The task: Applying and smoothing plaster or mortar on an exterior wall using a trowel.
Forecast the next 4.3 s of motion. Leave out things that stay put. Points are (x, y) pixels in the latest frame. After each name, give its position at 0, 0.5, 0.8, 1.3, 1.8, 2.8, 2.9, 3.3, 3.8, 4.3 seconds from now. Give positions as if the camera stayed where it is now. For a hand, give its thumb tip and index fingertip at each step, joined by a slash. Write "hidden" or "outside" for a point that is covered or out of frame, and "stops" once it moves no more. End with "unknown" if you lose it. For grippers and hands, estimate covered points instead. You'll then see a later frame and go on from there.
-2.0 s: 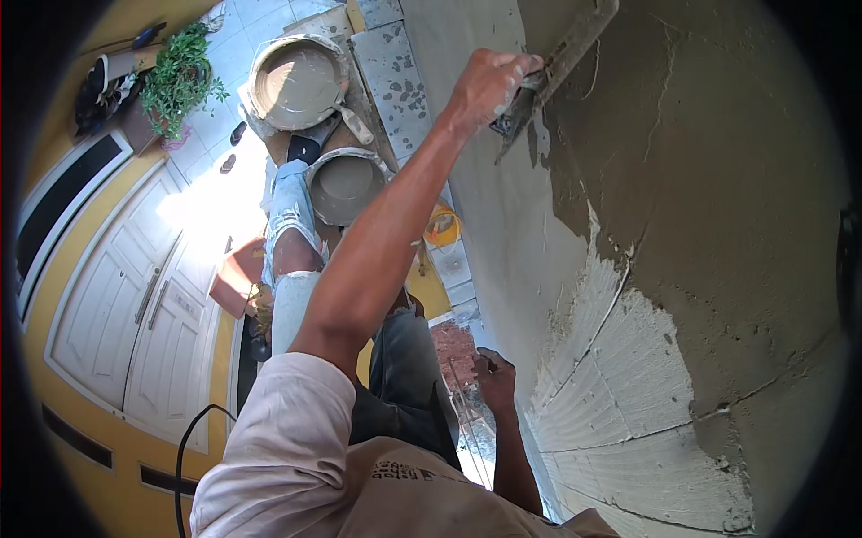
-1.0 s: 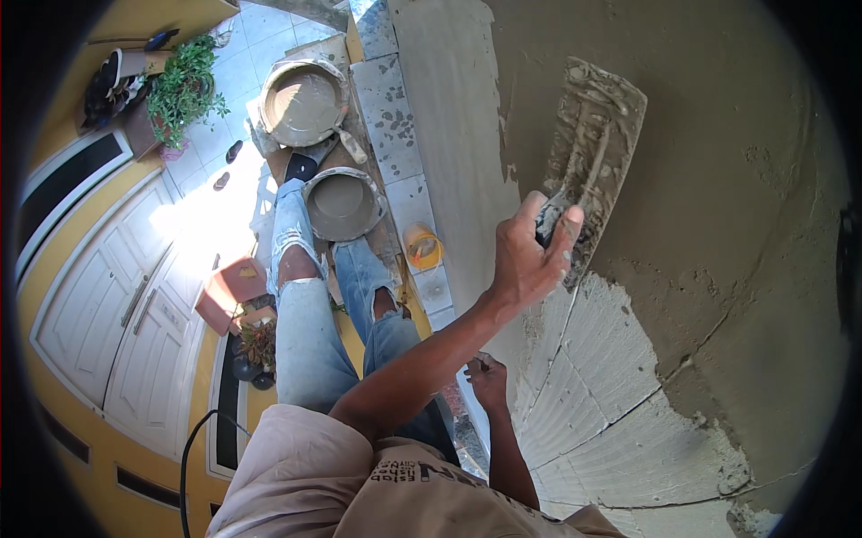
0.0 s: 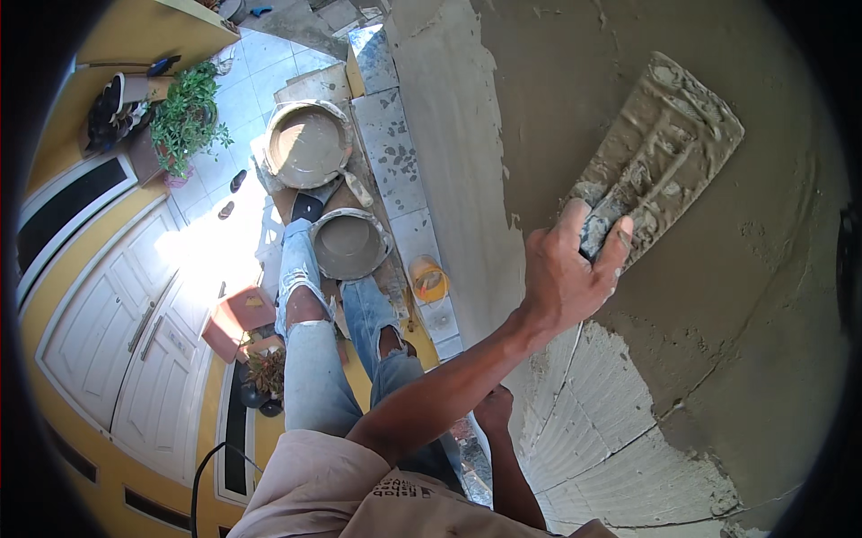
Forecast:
rectangular plastering float: (652, 168) (443, 90) (504, 74) (666, 114) (588, 90) (559, 128) (551, 135) (783, 331) (444, 375) (332, 366)
left hand: (622, 210)/(593, 238) (442, 78)/(437, 102) (503, 80)/(493, 111) (666, 158)/(632, 196) (593, 99)/(573, 147) (550, 122)/(543, 160) (540, 113)/(536, 148) (772, 344)/(731, 369) (398, 322)/(398, 355) (275, 360)/(306, 365)
right hand: (476, 381)/(477, 375) (481, 373)/(486, 373) (493, 373)/(495, 374) (487, 375)/(489, 377) (497, 381)/(500, 381) (513, 396)/(521, 394) (513, 403)/(520, 400) (511, 395)/(514, 392) (477, 385)/(488, 382) (467, 375)/(476, 370)

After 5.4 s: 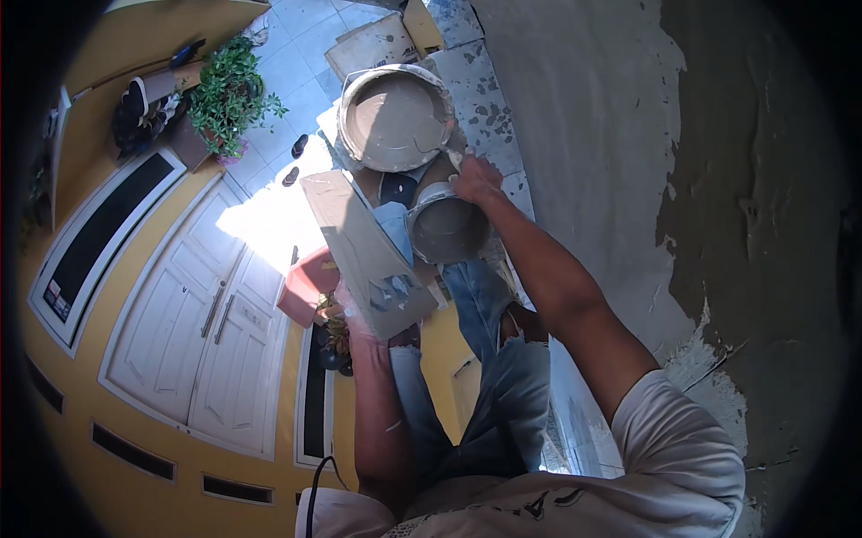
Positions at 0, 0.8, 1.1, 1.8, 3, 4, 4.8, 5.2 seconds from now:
rectangular plastering float: (366, 253) (365, 232) (357, 242) (395, 186) hidden hidden hidden hidden
pointed trowel with pale handle: (446, 151) (402, 118) (401, 138) (391, 233) (401, 146) hidden hidden hidden
left hand: (349, 262)/(367, 246) (341, 246)/(367, 234) (335, 256)/(358, 242) (374, 217)/(402, 201) unknown
right hand: (455, 172)/(470, 161) (411, 122)/(432, 128) (410, 132)/(422, 148) (403, 306)/(412, 295) (442, 199)/(453, 189) (528, 339)/(525, 339) (549, 337)/(548, 335) (578, 332)/(574, 328)

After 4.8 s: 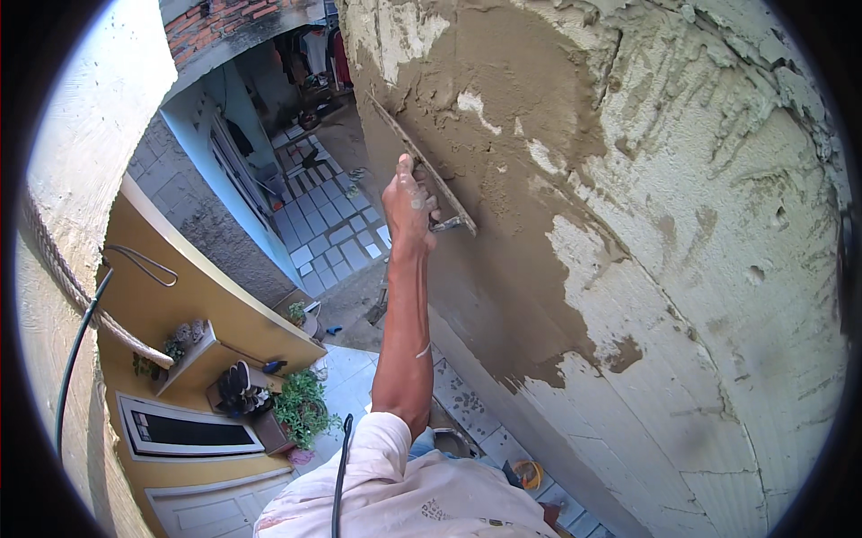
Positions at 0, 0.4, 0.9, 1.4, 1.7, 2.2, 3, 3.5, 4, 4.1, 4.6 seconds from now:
rectangular plastering float: (423, 161) (453, 122) (392, 135) (484, 146) (643, 226) (612, 128) (574, 193) (630, 289) (464, 146) (438, 147) (426, 178)
left hand: (402, 154)/(425, 173) (449, 111)/(459, 151) (373, 124)/(384, 147) (458, 131)/(455, 170) (585, 239)/(568, 284) (582, 89)/(532, 105) (550, 203)/(543, 251) (611, 318)/(587, 326) (455, 150)/(452, 176) (423, 141)/(423, 167) (417, 168)/(423, 184)
right hand: (539, 496)/(540, 496) (540, 471)/(538, 471) (540, 492)/(541, 494) (541, 498)/(541, 501) (549, 461)/(546, 465) (525, 488)/(529, 488) (540, 487)/(540, 488) (540, 473)/(541, 471) (539, 494)/(546, 496) stops

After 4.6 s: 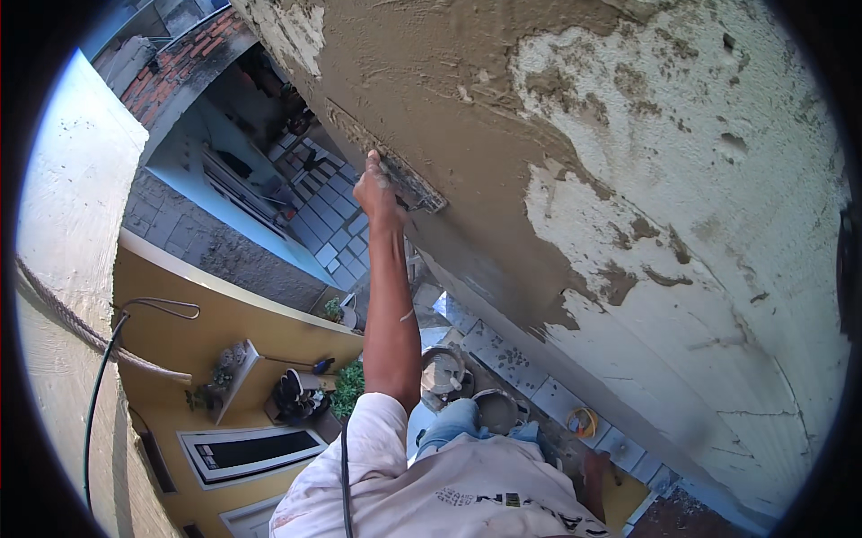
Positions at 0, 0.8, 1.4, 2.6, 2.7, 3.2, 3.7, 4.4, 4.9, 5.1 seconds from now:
rectangular plastering float: (387, 155) (424, 209) (456, 313) (444, 408) (442, 407) (456, 396) stops
pointed trowel with pale handle: hidden hidden hidden (416, 350) (423, 354) (449, 372) (446, 368) (454, 378) (449, 379) (432, 360)
left hand: (375, 148)/(385, 161) (411, 196)/(420, 202) (424, 309)/(432, 314) (434, 413)/(442, 407) (433, 408)/(439, 403) (445, 395)/(451, 389) stops
right hand: (589, 450)/(602, 446) (586, 412)/(598, 408) (572, 426)/(575, 426) (462, 383)/(468, 379) (468, 384)/(473, 383) (489, 395)/(484, 383) (474, 363)/(471, 379) (483, 385)/(482, 379) (473, 388)/(473, 383) (471, 379)/(476, 374)

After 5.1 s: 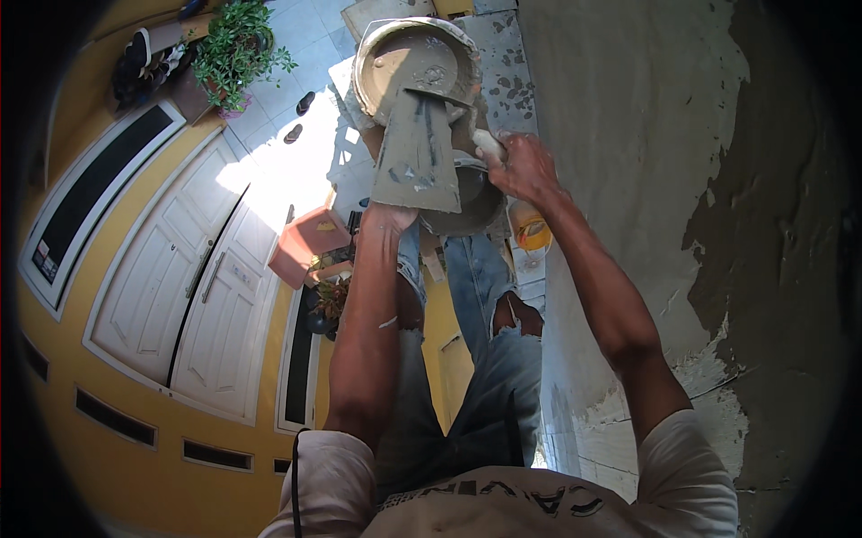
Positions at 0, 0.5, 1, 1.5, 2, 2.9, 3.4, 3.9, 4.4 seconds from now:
rectangular plastering float: (418, 153) (367, 161) (347, 154) (416, 139) (413, 154) (509, 100) hidden hidden hidden
pointed trowel with pale handle: (465, 113) (391, 92) (404, 107) (435, 161) (456, 151) hidden hidden hidden hidden
left hand: (392, 148)/(409, 139) (344, 192)/(367, 178) (321, 181)/(344, 161) (374, 172)/(412, 147) (376, 190)/(409, 173) (449, 164)/(507, 145) unknown
right hand: (488, 154)/(496, 140) (439, 94)/(454, 91) (454, 119)/(460, 136) (424, 258)/(434, 233) (468, 262)/(463, 253) (552, 290)/(548, 294) (545, 316)/(540, 315) (554, 330)/(557, 326) (558, 332)/(557, 329)

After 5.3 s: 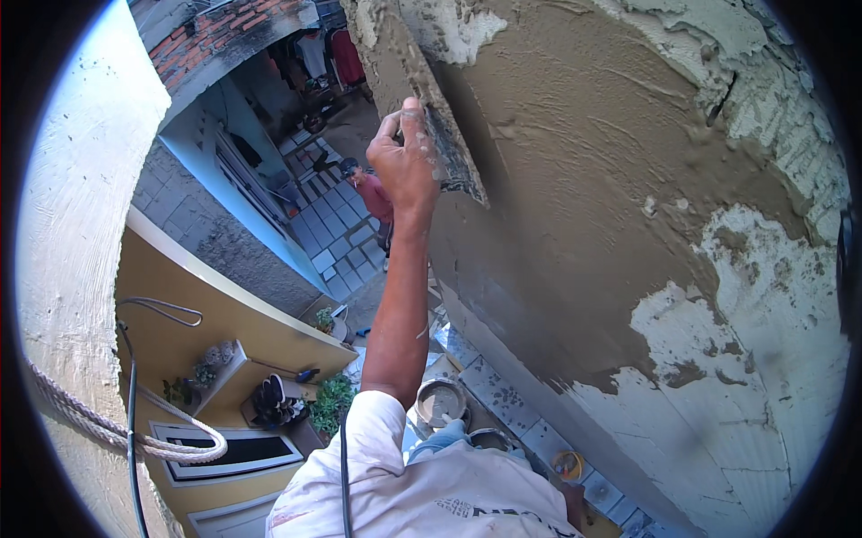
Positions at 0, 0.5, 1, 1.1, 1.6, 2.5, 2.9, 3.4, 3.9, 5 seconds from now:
rectangular plastering float: (428, 101) (434, 92) (446, 110) (380, 129) (550, 159) (532, 214) (648, 257) (657, 203) (466, 264) (393, 135)
left hand: (404, 99)/(421, 117) (421, 103)/(430, 125) (429, 126)/(437, 148) (375, 125)/(388, 142) (521, 175)/(519, 210) (477, 160)/(495, 187) (598, 281)/(578, 306) (619, 252)/(601, 272) (455, 253)/(462, 273) (385, 140)/(397, 160)
right hand: (567, 479)/(578, 478) (566, 474)/(576, 474) (555, 476)/(562, 472) (556, 475)/(564, 471) (563, 463)/(564, 462) (582, 508)/(587, 505) (593, 479)/(588, 483) (588, 488)/(596, 485) (598, 491)/(609, 494) (580, 490)/(588, 496)

